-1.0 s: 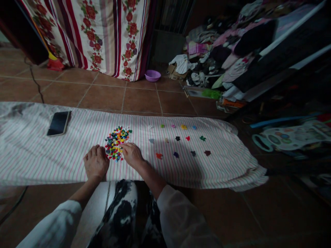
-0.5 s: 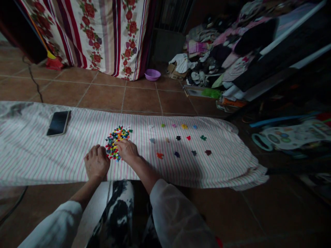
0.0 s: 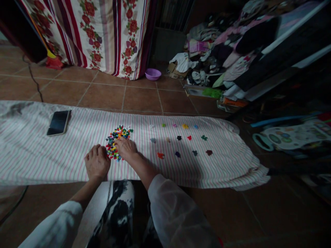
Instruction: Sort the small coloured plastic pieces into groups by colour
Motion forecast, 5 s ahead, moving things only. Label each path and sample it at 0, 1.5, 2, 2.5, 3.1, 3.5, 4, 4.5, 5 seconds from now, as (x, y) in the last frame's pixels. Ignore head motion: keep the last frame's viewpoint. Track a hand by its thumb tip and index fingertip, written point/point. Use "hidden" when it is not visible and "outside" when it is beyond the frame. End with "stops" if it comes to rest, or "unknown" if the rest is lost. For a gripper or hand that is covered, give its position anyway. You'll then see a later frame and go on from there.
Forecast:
small brown plastic piece: hidden (132, 154) (152, 160) (198, 159) (215, 154) (213, 152) (211, 152) stops
right hand: (116, 145)/(115, 145) (133, 157)/(130, 153) (153, 163)/(151, 160) (200, 162)/(198, 160) (218, 157)/(215, 155) (214, 155)/(212, 152) (214, 156)/(212, 152) (208, 154)/(213, 151) (208, 154)/(209, 151)

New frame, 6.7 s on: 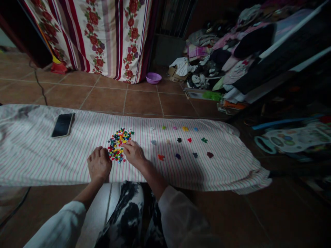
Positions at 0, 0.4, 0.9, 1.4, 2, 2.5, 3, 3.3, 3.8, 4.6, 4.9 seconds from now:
small beige plastic piece: hidden hidden hidden (117, 141) (164, 139) (169, 141) (168, 141) (167, 141) (168, 142) hidden hidden
right hand: (124, 149)/(120, 147) (117, 142)/(116, 142) (117, 141)/(116, 142) (119, 142)/(118, 142) (165, 142)/(162, 140) (170, 144)/(169, 140) (170, 143)/(167, 140) (170, 143)/(166, 142) (169, 143)/(168, 138) (120, 144)/(117, 143) (116, 142)/(115, 144)

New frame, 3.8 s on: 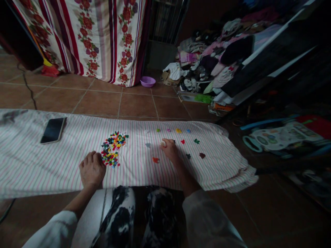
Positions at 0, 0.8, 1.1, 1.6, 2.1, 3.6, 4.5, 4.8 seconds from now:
small beige plastic piece: hidden hidden hidden hidden hidden (151, 144) (161, 144) (160, 144)
right hand: (163, 144)/(162, 140) (114, 148)/(111, 147) (110, 146)/(109, 147) (109, 146)/(109, 147) (110, 146)/(109, 147) (152, 144)/(150, 143) (164, 145)/(162, 144) (163, 145)/(162, 143)

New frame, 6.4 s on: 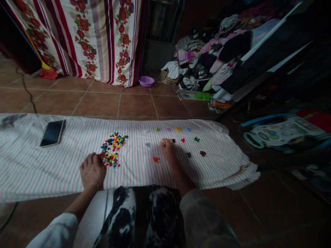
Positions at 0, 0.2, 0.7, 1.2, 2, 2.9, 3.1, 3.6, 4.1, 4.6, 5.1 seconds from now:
small beige plastic piece: hidden hidden hidden hidden hidden hidden hidden hidden hidden (114, 148) (130, 146)
right hand: (162, 142)/(161, 141) (165, 143)/(162, 140) (165, 150)/(160, 147) (154, 147)/(148, 145) (120, 148)/(116, 144) (115, 149)/(113, 148) (114, 150)/(113, 148) (113, 150)/(112, 148) (113, 148)/(112, 147) (117, 151)/(115, 148) (132, 147)/(130, 146)

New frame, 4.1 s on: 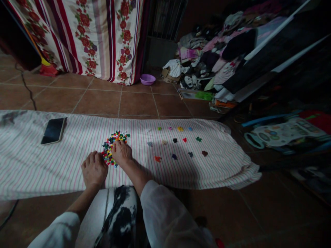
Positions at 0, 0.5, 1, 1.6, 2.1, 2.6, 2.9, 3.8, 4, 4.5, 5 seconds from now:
small beige plastic piece: hidden (116, 147) (132, 145) (165, 140) (164, 141) (163, 142) hidden hidden hidden hidden hidden
left hand: (102, 160)/(102, 155) (102, 160)/(101, 155) (102, 160)/(101, 154) (102, 160)/(102, 154) (102, 160)/(101, 155) (102, 160)/(101, 155) (102, 160)/(101, 154) (101, 159)/(101, 153) (103, 160)/(101, 152) (108, 162)/(103, 151) (116, 164)/(101, 153)
right hand: (114, 147)/(113, 146) (119, 149)/(117, 147) (134, 147)/(131, 145) (167, 142)/(164, 139) (168, 141)/(165, 139) (163, 142)/(163, 139) (161, 141)/(162, 136) (115, 163)/(111, 164) (117, 158)/(111, 158) (130, 157)/(124, 156) (129, 157)/(124, 157)

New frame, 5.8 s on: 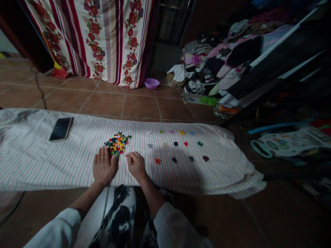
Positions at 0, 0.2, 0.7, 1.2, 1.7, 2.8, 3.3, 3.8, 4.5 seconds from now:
left hand: (114, 158)/(107, 148) (107, 158)/(102, 151) (108, 159)/(103, 152) (108, 158)/(106, 155) stops
right hand: (130, 158)/(125, 158) (131, 158)/(125, 158) (131, 149)/(126, 147) (128, 138)/(125, 138) (127, 138)/(124, 138) (128, 139)/(124, 139) (125, 140)/(123, 139) (125, 141)/(123, 141) (128, 142)/(126, 142)

